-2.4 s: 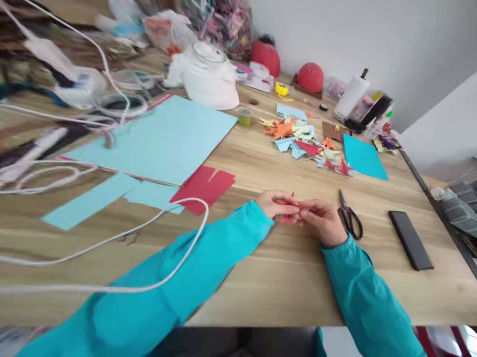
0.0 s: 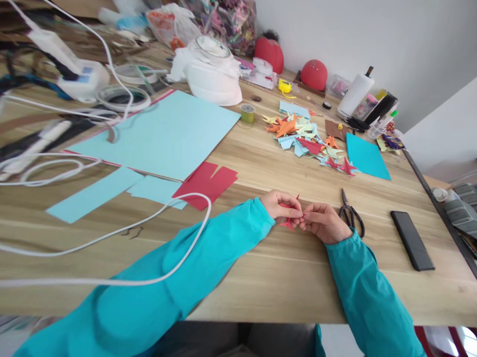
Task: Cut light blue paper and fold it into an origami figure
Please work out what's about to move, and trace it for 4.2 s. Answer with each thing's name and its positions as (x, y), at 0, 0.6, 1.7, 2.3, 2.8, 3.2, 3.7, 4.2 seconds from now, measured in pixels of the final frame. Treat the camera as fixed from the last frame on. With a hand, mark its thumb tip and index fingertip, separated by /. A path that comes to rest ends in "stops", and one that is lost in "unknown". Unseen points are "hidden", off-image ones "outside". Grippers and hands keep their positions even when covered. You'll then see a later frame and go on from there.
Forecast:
small red origami figure: (291, 214) (293, 210) (292, 208) (293, 205) (293, 204) (292, 204) (293, 203) (294, 207)
left hand: (306, 217)/(301, 214) (307, 211)/(302, 209) (308, 209)/(301, 206) (306, 207)/(303, 206) (305, 204)/(303, 204) (305, 204)/(303, 204) (309, 204)/(302, 203) (311, 213)/(303, 208)
right hand: (303, 216)/(304, 216) (304, 210)/(307, 203) (304, 212)/(304, 204) (303, 209)/(303, 213) (304, 207)/(301, 210) (302, 210)/(304, 213) (319, 195)/(316, 206) (311, 205)/(307, 207)

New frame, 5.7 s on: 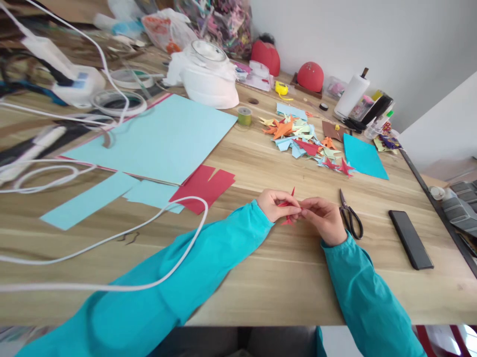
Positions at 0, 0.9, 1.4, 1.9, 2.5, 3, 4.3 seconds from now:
right hand: (302, 212)/(301, 206) (302, 214)/(305, 214) (302, 215)/(301, 210) (302, 216)/(304, 217) (303, 211)/(303, 210) stops

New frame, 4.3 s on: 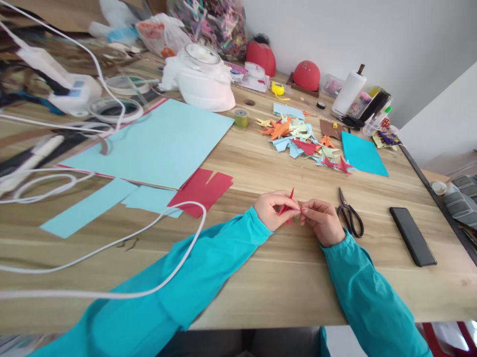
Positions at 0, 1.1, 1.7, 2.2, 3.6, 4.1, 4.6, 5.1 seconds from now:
small red origami figure: (289, 206) (288, 206) (289, 204) (291, 205) (298, 197) (301, 208) (301, 217) (302, 219)
left hand: (302, 212)/(301, 213) (299, 208)/(299, 209) (302, 212)/(303, 201) (301, 213)/(306, 203) (296, 199)/(307, 190) (299, 200)/(296, 194) (299, 211)/(304, 206) (299, 208)/(300, 209)
right hand: (301, 209)/(302, 212) (307, 201)/(306, 209) (305, 201)/(305, 204) (304, 203)/(304, 212) (302, 206)/(303, 203) (308, 211)/(309, 208) (310, 218)/(308, 215) (311, 217)/(310, 215)

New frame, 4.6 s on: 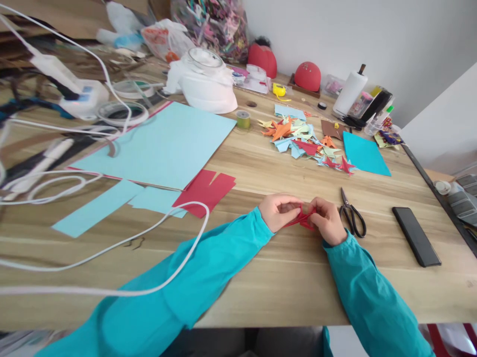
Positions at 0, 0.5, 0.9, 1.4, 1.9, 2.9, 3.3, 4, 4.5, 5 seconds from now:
small red origami figure: (303, 217) (304, 219) (304, 220) (304, 221) (304, 219) (308, 214) (309, 215) (310, 215) (303, 199) (301, 202)
left hand: (301, 211)/(305, 206) (300, 208)/(302, 209) (304, 214)/(299, 210) (305, 216)/(294, 214) (308, 208)/(297, 209) (309, 221)/(314, 203) (310, 220)/(312, 199) (310, 215)/(317, 213) (302, 203)/(304, 198) (309, 210)/(309, 206)
right hand: (311, 218)/(310, 215) (312, 216)/(312, 215) (312, 216)/(312, 214) (312, 217)/(312, 215) (311, 215)/(312, 213) (314, 213)/(313, 212) (312, 213)/(314, 212) (313, 212)/(314, 211) (301, 210)/(309, 201) (302, 208)/(308, 207)

